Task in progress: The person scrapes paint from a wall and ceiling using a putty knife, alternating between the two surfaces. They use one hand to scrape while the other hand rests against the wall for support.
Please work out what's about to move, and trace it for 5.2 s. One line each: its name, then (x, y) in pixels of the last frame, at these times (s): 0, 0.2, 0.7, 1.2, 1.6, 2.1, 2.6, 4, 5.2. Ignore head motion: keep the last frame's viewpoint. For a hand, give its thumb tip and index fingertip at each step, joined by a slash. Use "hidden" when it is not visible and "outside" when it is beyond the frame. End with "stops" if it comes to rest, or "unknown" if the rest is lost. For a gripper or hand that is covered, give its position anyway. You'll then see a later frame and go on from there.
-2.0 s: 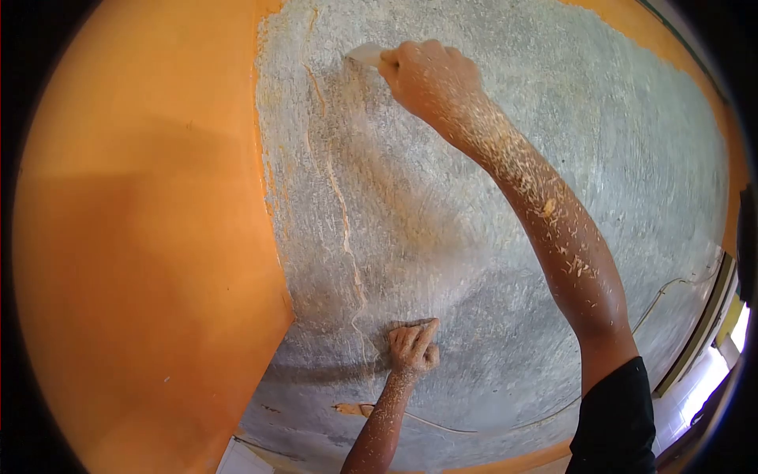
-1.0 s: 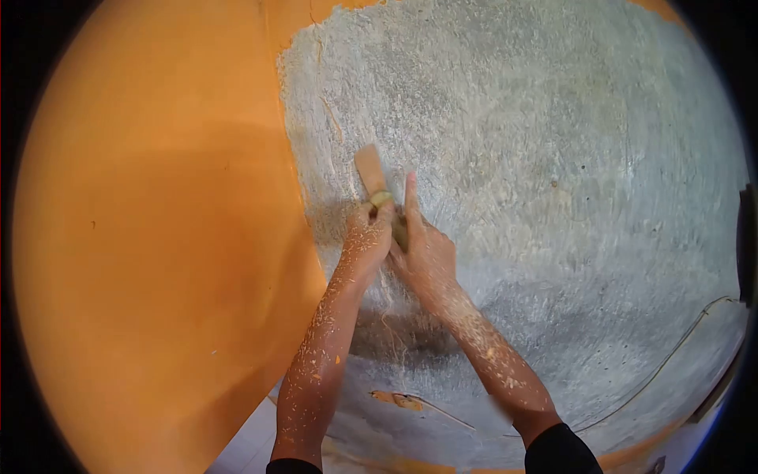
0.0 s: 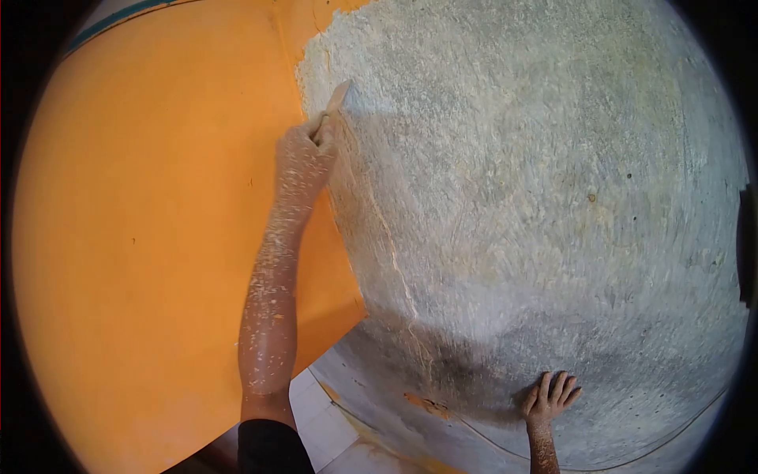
metal putty knife: (330, 110) (328, 113) (330, 64) (337, 76) (340, 51) (357, 41) (348, 23) (331, 32) (372, 50)
left hand: (333, 125)/(322, 122) (330, 118)/(320, 111) (332, 76)/(319, 71) (333, 82)/(323, 79) (340, 61)/(327, 64) (351, 49)/(334, 54) (347, 31)/(318, 47) (335, 38)/(306, 66) (373, 46)/(344, 59)

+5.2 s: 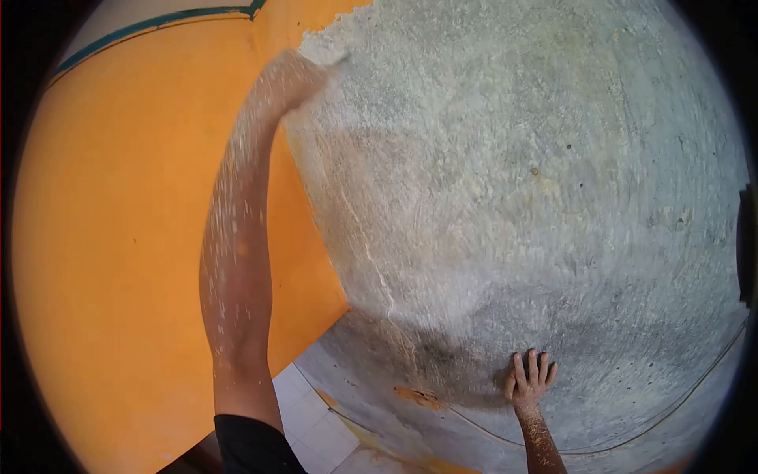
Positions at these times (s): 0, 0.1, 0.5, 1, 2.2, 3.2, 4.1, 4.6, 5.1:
metal putty knife: (333, 66) (334, 65) (348, 75) (369, 49) (367, 6) (384, 3) outside outside outside
left hand: (333, 64)/(311, 76) (335, 62)/(317, 69) (339, 80)/(319, 83) (361, 42)/(340, 47) (364, 7)/(341, 6) (376, 0)/(357, 1) outside outside outside/(386, 0)

